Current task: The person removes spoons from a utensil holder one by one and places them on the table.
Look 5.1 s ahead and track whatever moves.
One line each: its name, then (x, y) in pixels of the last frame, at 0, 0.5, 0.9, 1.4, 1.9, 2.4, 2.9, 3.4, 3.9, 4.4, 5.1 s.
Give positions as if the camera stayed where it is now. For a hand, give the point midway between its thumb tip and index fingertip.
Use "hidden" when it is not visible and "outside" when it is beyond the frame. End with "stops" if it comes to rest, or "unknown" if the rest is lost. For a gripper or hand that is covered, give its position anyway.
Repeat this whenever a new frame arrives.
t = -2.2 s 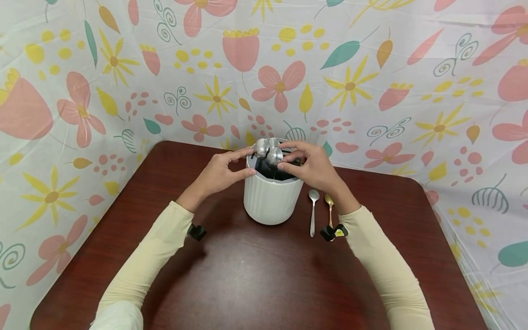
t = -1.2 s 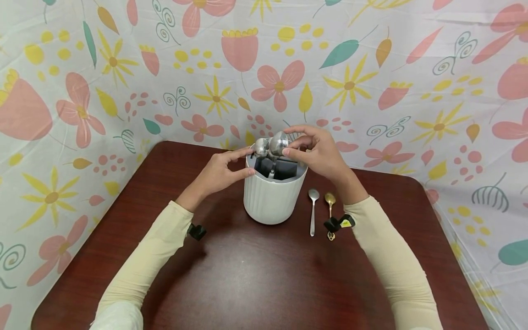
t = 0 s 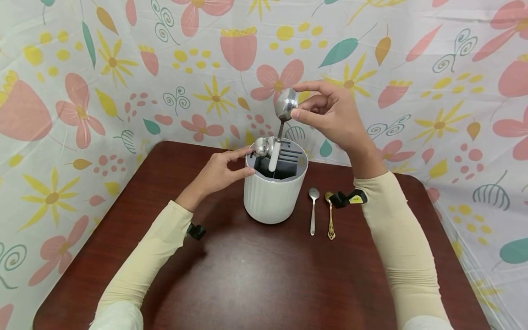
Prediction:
white-handled spoon: (280, 131) (297, 124) (318, 123) (343, 134) (356, 152) (365, 174) (363, 194) (358, 207) (356, 210) (353, 211) (351, 213)
right hand: (301, 103) (321, 91) (345, 90) (368, 103) (378, 124) (386, 147) (381, 166) (373, 181) (370, 186) (367, 187) (364, 189)

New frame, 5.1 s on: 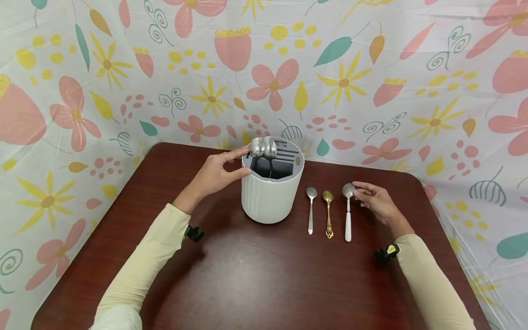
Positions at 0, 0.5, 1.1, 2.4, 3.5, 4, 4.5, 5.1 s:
right hand: (361, 187) (358, 188) (357, 190) (373, 174) (315, 139) (292, 137) (281, 142) (281, 144)

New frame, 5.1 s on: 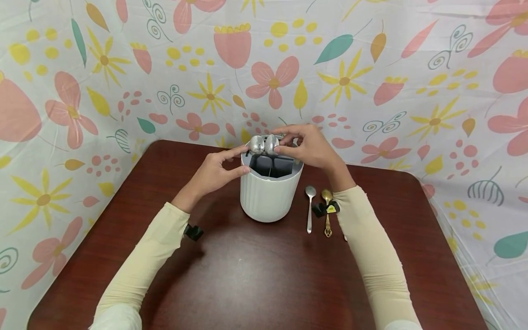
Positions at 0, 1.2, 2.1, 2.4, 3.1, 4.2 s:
steel spoon with flared handle: (272, 149) (278, 154) (286, 146) (286, 139) (299, 123) (349, 150)
right hand: (281, 142) (291, 146) (303, 131) (304, 117) (318, 92) (368, 120)

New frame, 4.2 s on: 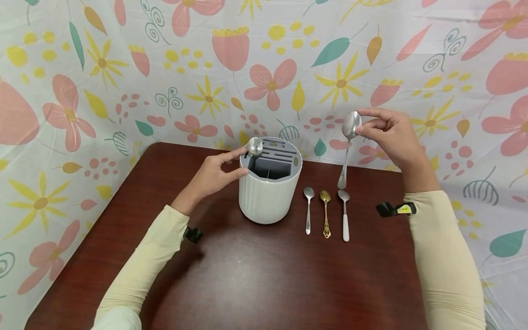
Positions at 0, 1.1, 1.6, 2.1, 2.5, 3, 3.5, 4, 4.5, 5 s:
steel spoon with flared handle: (346, 151) (365, 196) (367, 208) (371, 211) (373, 214) (374, 215) (371, 216) stops
right hand: (365, 121) (379, 170) (382, 183) (382, 189) (381, 191) (381, 191) (377, 192) (375, 193) (374, 195) (375, 200)

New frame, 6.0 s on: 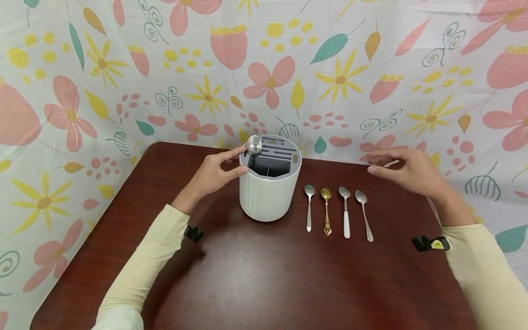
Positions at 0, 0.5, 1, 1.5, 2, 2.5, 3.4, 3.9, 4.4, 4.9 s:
steel spoon with long slim handle: (254, 148) (254, 148) (254, 148) (254, 148) (254, 148) (252, 150) (252, 153) (256, 150) (259, 146) (262, 139)
right hand: (375, 164) (345, 141) (306, 136) (282, 140) (268, 142) (263, 145) (263, 149) (266, 143) (271, 131) (277, 117)

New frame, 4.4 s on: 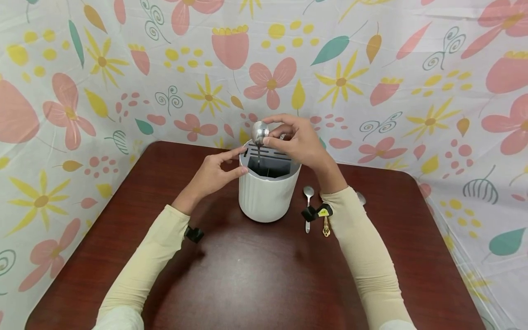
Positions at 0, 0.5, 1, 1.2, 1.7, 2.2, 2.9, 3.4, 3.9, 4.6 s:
steel spoon with long slim handle: (259, 147) (263, 139) (266, 132) (270, 129) (291, 124) (318, 132) (348, 157) (367, 177) (376, 198) (386, 213)
right hand: (271, 132) (277, 118) (283, 103) (288, 96) (310, 91) (339, 101) (369, 127) (385, 147) (390, 170) (399, 186)

